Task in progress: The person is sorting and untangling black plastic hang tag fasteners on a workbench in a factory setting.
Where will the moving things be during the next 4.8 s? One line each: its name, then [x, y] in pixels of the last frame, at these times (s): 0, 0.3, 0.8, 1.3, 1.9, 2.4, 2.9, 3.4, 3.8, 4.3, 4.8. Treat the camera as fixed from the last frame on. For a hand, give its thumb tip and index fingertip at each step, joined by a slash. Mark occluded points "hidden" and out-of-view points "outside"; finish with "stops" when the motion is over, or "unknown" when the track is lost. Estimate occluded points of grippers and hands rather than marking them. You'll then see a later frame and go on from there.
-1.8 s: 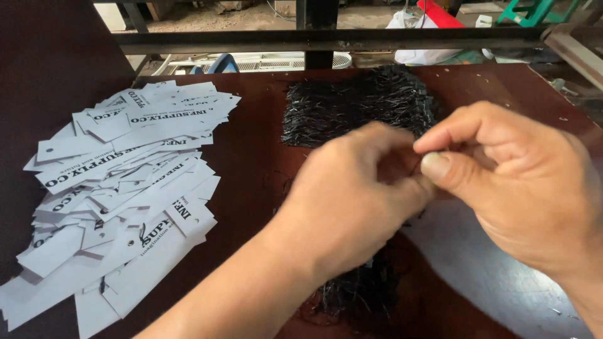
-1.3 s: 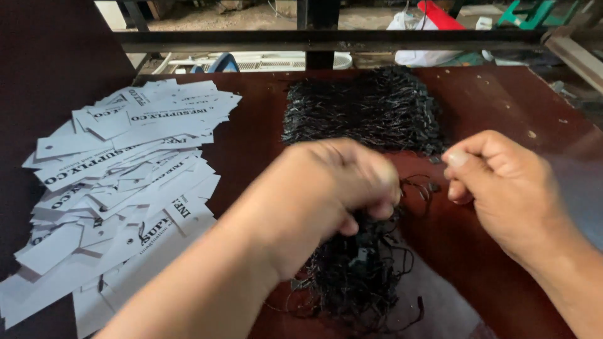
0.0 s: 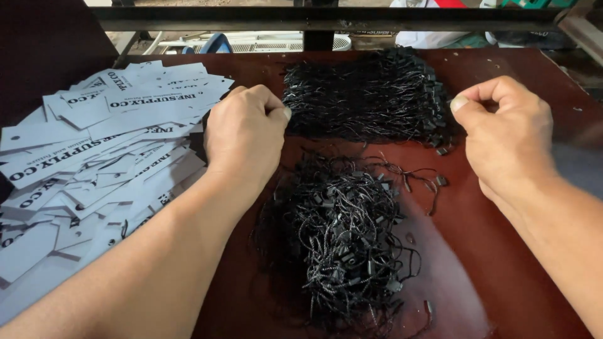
black hang tag string: hidden hidden hidden [410, 185] [435, 178] [430, 151] [480, 166] [439, 144] [392, 116] [374, 102] hidden
tangled heap of black tag strings: [341, 235] [341, 235] [341, 235] [341, 235] [341, 235] [341, 235] [357, 271] [341, 266] stops
left hand: [279, 110]/[281, 124] [284, 113]/[286, 124] [334, 149]/[323, 165] [336, 174]/[326, 187] [423, 188]/[422, 133] [383, 157]/[382, 169] [336, 214]/[361, 226] [398, 160]/[399, 178] [303, 120]/[294, 143] [290, 104]/[291, 114] [340, 138]/[328, 160]
right hand: [460, 104]/[460, 107] [453, 103]/[451, 106] [411, 203]/[403, 189] [452, 193]/[456, 199] [455, 194]/[480, 192] [478, 136]/[498, 128] [517, 134]/[546, 120] [466, 117]/[472, 101] [478, 98]/[487, 98] [451, 93]/[452, 94] [421, 177]/[411, 160]

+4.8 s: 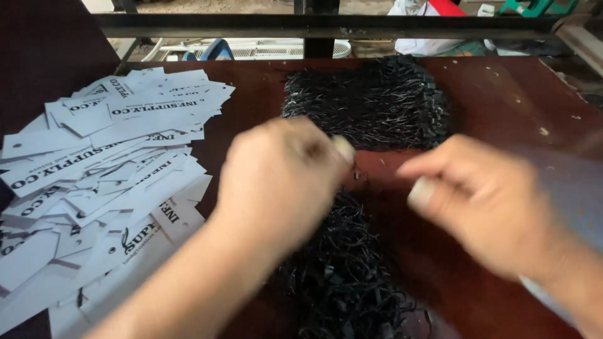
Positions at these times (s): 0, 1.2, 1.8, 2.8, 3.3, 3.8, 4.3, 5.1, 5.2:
black hang tag string: hidden [422, 197] [430, 178] [372, 97] [367, 104] hidden hidden hidden hidden
left hand: [339, 148]/[327, 169] [426, 214]/[387, 164] [377, 175]/[374, 201] [280, 91]/[276, 115] [274, 106]/[269, 124] [352, 202]/[325, 218] [340, 188]/[324, 211] [347, 187]/[328, 214] [349, 185]/[332, 212]
right hand: [420, 186]/[410, 169] [437, 197]/[432, 182] [500, 174]/[490, 177] [458, 99]/[457, 105] [453, 98]/[446, 93] [403, 231]/[399, 220] [400, 233]/[405, 241] [458, 189]/[438, 185] [459, 182]/[444, 181]

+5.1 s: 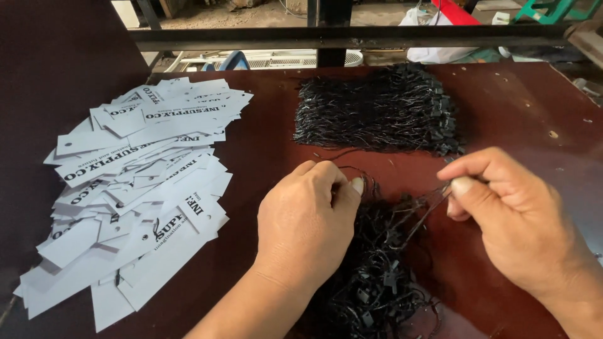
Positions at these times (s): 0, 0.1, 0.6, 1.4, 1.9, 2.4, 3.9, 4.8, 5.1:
black hang tag string: [424, 205] [425, 203] [436, 192] [415, 196] [442, 170] [437, 146] [378, 113] hidden hidden
black hang tag string: hidden hidden hidden hidden hidden hidden hidden [423, 174] [437, 154]
left hand: [357, 181]/[339, 207] [358, 179]/[342, 204] [428, 192]/[409, 148] [366, 166]/[374, 181] [419, 183]/[421, 198] [374, 159]/[371, 169] [296, 112]/[302, 116] [407, 161]/[379, 127] [405, 169]/[405, 193]
right hand: [463, 185]/[444, 182] [464, 178]/[450, 177] [455, 191]/[439, 177] [471, 170]/[467, 163] [464, 148]/[463, 135] [502, 129]/[510, 128] [465, 124]/[459, 113] [441, 167]/[431, 160] [471, 132]/[469, 119]

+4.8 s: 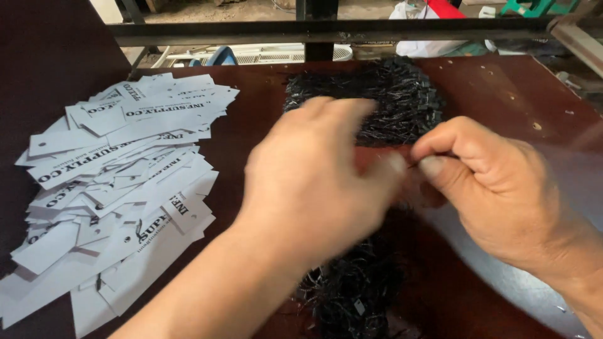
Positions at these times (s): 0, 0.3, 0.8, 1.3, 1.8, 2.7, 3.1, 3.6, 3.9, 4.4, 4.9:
black hang tag string: [411, 168] [424, 147] [376, 116] [368, 102] hidden hidden hidden hidden hidden hidden hidden
black hang tag string: hidden hidden hidden hidden hidden [395, 187] [393, 187] [382, 188] [404, 180] [415, 188] [414, 165]
left hand: [394, 154]/[366, 120] [392, 162]/[393, 186] [292, 116]/[296, 129] [292, 102]/[301, 105] [285, 98]/[276, 87] [334, 168]/[323, 183] [373, 208]/[350, 172] [273, 113]/[295, 136] [378, 156]/[380, 153] [374, 171]/[372, 191] [421, 181]/[418, 191]
right hand: [429, 160]/[419, 153] [458, 125]/[455, 112] [458, 110]/[458, 111] [443, 95]/[440, 95] [451, 104]/[444, 96] [420, 168]/[419, 179] [416, 184]/[407, 177] [412, 191]/[405, 181] [417, 181]/[415, 172] [444, 195]/[442, 204] [419, 165]/[423, 149]

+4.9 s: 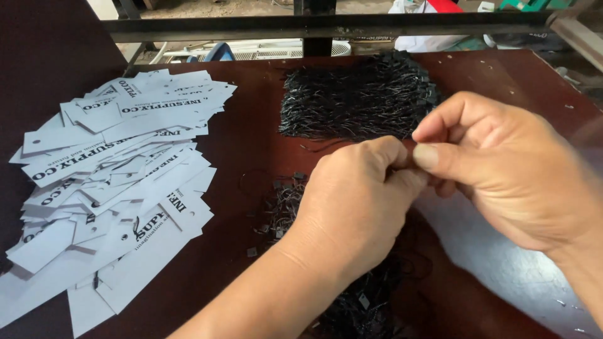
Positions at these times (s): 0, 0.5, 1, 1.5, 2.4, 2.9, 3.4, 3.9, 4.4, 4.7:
black hang tag string: [413, 160] [414, 169] [412, 130] [372, 136] hidden hidden hidden hidden hidden hidden
tangled heap of black tag strings: [349, 268] [349, 268] [349, 268] [349, 268] [349, 268] [349, 268] [349, 268] [341, 254] [341, 248] [341, 248]
left hand: [420, 176]/[418, 187] [399, 158]/[383, 181] [345, 121]/[347, 157] [294, 129]/[288, 144] [303, 139]/[301, 149] [332, 179]/[314, 189] [325, 178]/[312, 189] [346, 197]/[318, 182] [364, 222]/[333, 179] [303, 199]/[315, 189]
right hand: [418, 161]/[422, 144] [421, 169]/[411, 179] [482, 133]/[474, 128] [448, 129]/[445, 130] [459, 152]/[448, 146] [427, 174]/[421, 168] [437, 159]/[432, 154] [394, 219]/[385, 195] [409, 181]/[405, 190] [435, 167]/[423, 162]

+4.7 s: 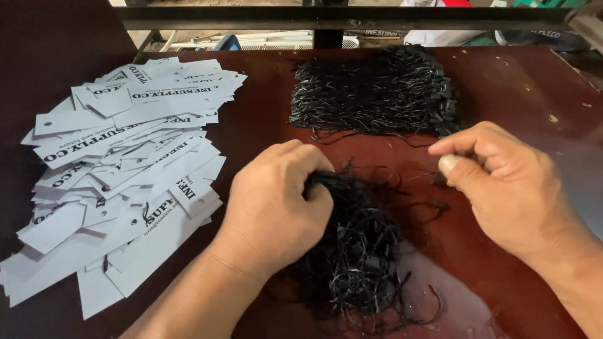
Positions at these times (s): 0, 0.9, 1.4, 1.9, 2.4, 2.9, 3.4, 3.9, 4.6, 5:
black hang tag string: [405, 179] [428, 173] [404, 159] [409, 176] [443, 140] [387, 144] [382, 134] [384, 131] hidden hidden
black hang tag string: hidden hidden hidden hidden hidden hidden hidden hidden [395, 212] [404, 187]
left hand: [314, 190]/[326, 180] [409, 171]/[387, 117] [383, 154]/[384, 169] [423, 193]/[412, 180] [399, 149]/[376, 167] [302, 137]/[293, 154] [305, 123]/[296, 136] [305, 121]/[296, 133] [330, 139]/[313, 164] [391, 164]/[377, 154]
right hand: [449, 162]/[437, 155] [435, 160]/[427, 149] [418, 152]/[404, 148] [404, 156]/[404, 148] [500, 120]/[498, 123] [474, 149]/[471, 151] [460, 131]/[466, 143] [471, 129]/[472, 137] [394, 211]/[402, 210] [410, 189]/[416, 188]

